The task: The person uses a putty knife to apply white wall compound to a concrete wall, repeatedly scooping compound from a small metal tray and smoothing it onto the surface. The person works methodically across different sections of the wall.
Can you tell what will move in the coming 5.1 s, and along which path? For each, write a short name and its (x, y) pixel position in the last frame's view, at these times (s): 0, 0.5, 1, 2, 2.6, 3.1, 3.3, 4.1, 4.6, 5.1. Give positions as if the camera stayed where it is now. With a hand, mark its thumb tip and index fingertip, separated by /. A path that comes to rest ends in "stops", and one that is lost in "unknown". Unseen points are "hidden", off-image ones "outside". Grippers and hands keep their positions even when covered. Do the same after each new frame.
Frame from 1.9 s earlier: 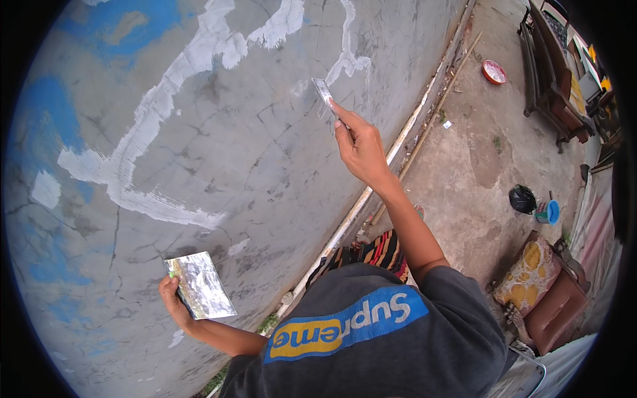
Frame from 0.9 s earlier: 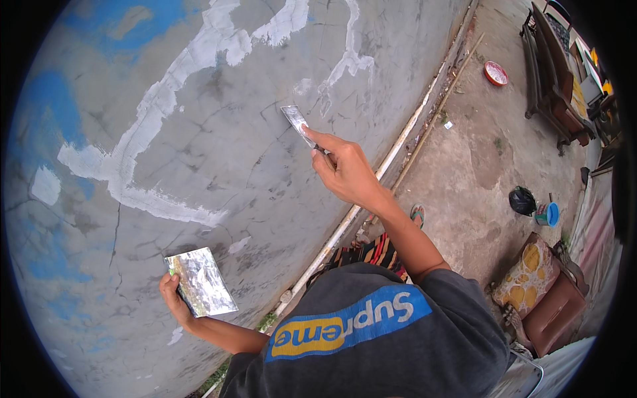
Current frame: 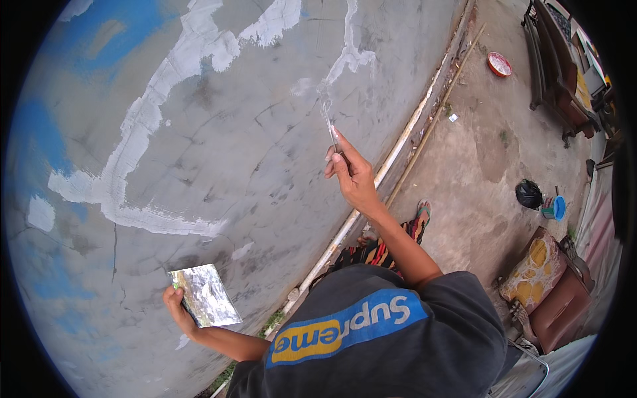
putty knife with wooden handle: (334, 139) (331, 124) (327, 121) (337, 109) (340, 109) (337, 112) (338, 117) (338, 110) (328, 129) (326, 130)
left hand: (173, 289)/(176, 286) (168, 294)/(170, 288) (170, 297)/(173, 292) (169, 294)/(168, 289) (170, 298)/(169, 293) (170, 298)/(168, 294) (170, 299)/(168, 295) (171, 298)/(176, 299) stops
right hand: (335, 155)/(334, 128) (336, 137)/(332, 114) (332, 135)/(325, 112) (351, 129)/(336, 105) (355, 132)/(339, 107) (349, 134)/(336, 111) (348, 136)/(335, 115) (353, 136)/(339, 110) (338, 149)/(326, 127) (336, 148)/(324, 128)

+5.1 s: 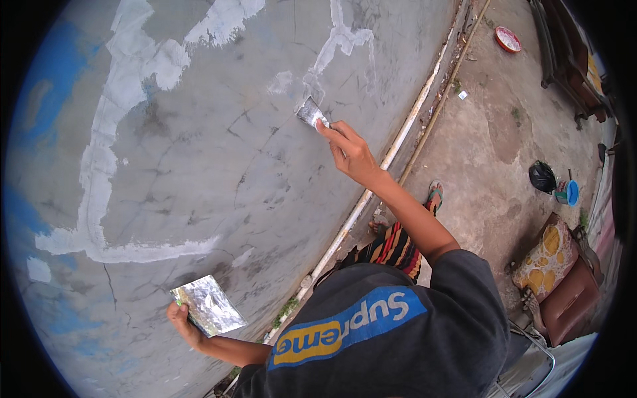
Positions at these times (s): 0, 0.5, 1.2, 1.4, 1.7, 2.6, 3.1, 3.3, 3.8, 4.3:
putty knife with wooden handle: (321, 122) (325, 128) (290, 166) (325, 151) (308, 160) (297, 159) (290, 158) (299, 175) (316, 152) (318, 134)
right hand: (335, 141)/(319, 121) (342, 148)/(325, 125) (289, 180)/(291, 147) (314, 166)/(314, 136) (307, 171)/(301, 143) (296, 172)/(295, 139) (282, 174)/(288, 139) (297, 184)/(297, 150) (310, 168)/(307, 137) (316, 149)/(312, 120)

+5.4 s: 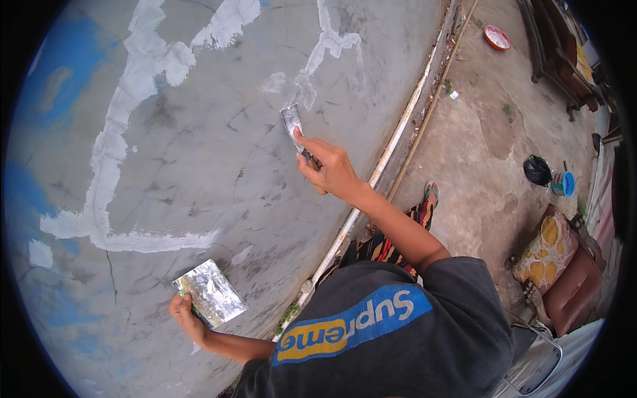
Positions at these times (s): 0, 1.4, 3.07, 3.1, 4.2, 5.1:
putty knife with wooden handle: (300, 144) (415, 216) (487, 165) (489, 153) (485, 176) (463, 183)
flat rectangular metal tray: (210, 295) (359, 227) (433, 193) (433, 191) (423, 186) (374, 210)
left hand: (184, 297)/(186, 293) (330, 218)/(342, 203) (404, 186)/(414, 174) (404, 185)/(415, 173) (407, 174)/(403, 171) (349, 213)/(354, 203)
right hand: (300, 159)/(293, 131) (409, 209)/(415, 222) (491, 166)/(480, 158) (494, 160)/(483, 149) (495, 176)/(479, 166) (463, 196)/(465, 191)

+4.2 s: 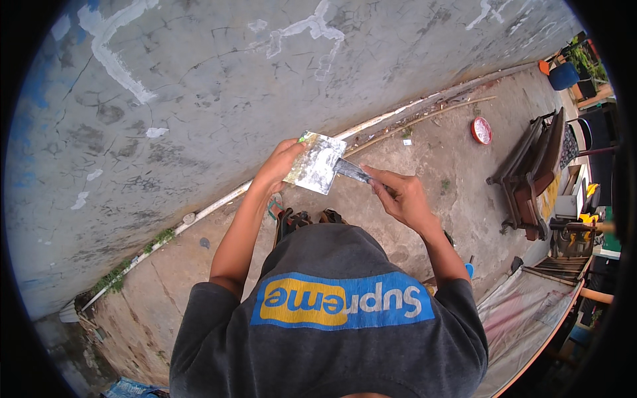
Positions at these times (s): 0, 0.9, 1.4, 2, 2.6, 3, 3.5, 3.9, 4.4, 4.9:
putty knife with wooden handle: (365, 178) (357, 192) (358, 263) (360, 260) (368, 148) (322, 107) (302, 99) (306, 109) (311, 126) (312, 124)
flat rectangular metal tray: (316, 162) (269, 160) (218, 180) (261, 157) (298, 123) (292, 107) (285, 101) (290, 106) stops
left hand: (307, 143)/(308, 144) (249, 148)/(258, 146) (199, 173)/(196, 174) (238, 151)/(245, 146) (286, 132)/(285, 113) (282, 117)/(281, 102) (278, 108)/(280, 96) (280, 111)/(284, 97) (286, 117)/(289, 103) (284, 115)/(289, 100)
right hand: (376, 186)/(364, 166) (349, 202)/(354, 200) (346, 276)/(332, 278) (349, 273)/(335, 273) (373, 161)/(365, 140) (338, 121)/(326, 105) (316, 111)/(307, 101) (321, 122)/(309, 112) (325, 136)/(316, 127) (326, 134)/(317, 124)

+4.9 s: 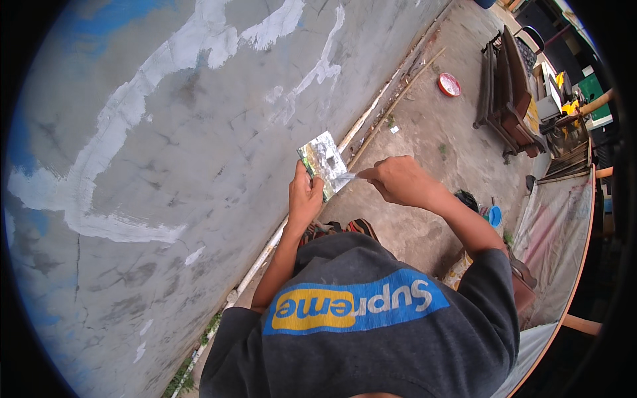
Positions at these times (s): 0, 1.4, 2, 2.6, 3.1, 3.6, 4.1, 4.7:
putty knife with wooden handle: (357, 175) (325, 6) (339, 32) (359, 18) (325, 32) (339, 35) (320, 28) (342, 34)
flat rectangular metal tray: (323, 165) (270, 188) stops
left hand: (318, 175)/(314, 158) (255, 192)/(261, 171) stops
right hand: (378, 180)/(361, 173) (319, 36)/(324, 3) (348, 41)/(339, 13) (358, 37)/(353, 12) (335, 46)/(331, 22) (357, 47)/(341, 26) (314, 44)/(322, 19) (353, 48)/(341, 29)

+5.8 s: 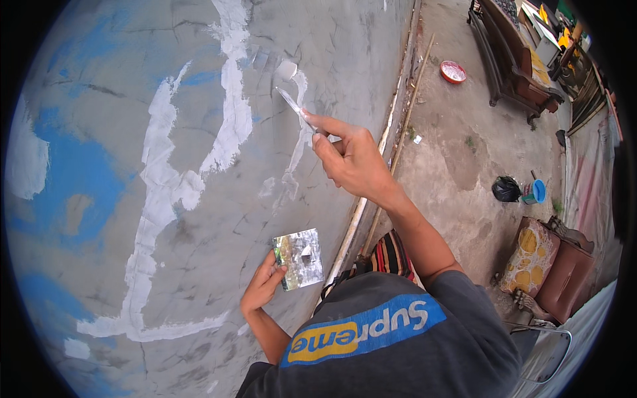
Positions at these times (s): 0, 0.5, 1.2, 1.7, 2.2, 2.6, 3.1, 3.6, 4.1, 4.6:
putty knife with wooden handle: (309, 121) (319, 111) (317, 68) (309, 79) (303, 83) (327, 102) (348, 132) (374, 84) (384, 64) hidden
flat rectangular metal tray: (299, 260) (300, 259) (302, 258) (304, 258) (305, 258) (304, 255) (303, 256) (316, 252) (352, 229) (341, 247)
left hand: (286, 265)/(289, 246) (286, 265)/(289, 245) (289, 266)/(291, 245) (290, 263)/(293, 245) (290, 264)/(294, 246) (291, 262)/(295, 246) (290, 261)/(293, 243) (307, 267)/(301, 254) (345, 253)/(333, 236) (331, 273)/(318, 256)
right hand: (320, 136)/(311, 111) (334, 123)/(318, 105) (331, 88)/(317, 71) (319, 97)/(305, 72) (313, 104)/(299, 78) (338, 93)/(302, 72) (358, 112)/(338, 124) (380, 70)/(355, 74) (388, 48)/(367, 53) unknown

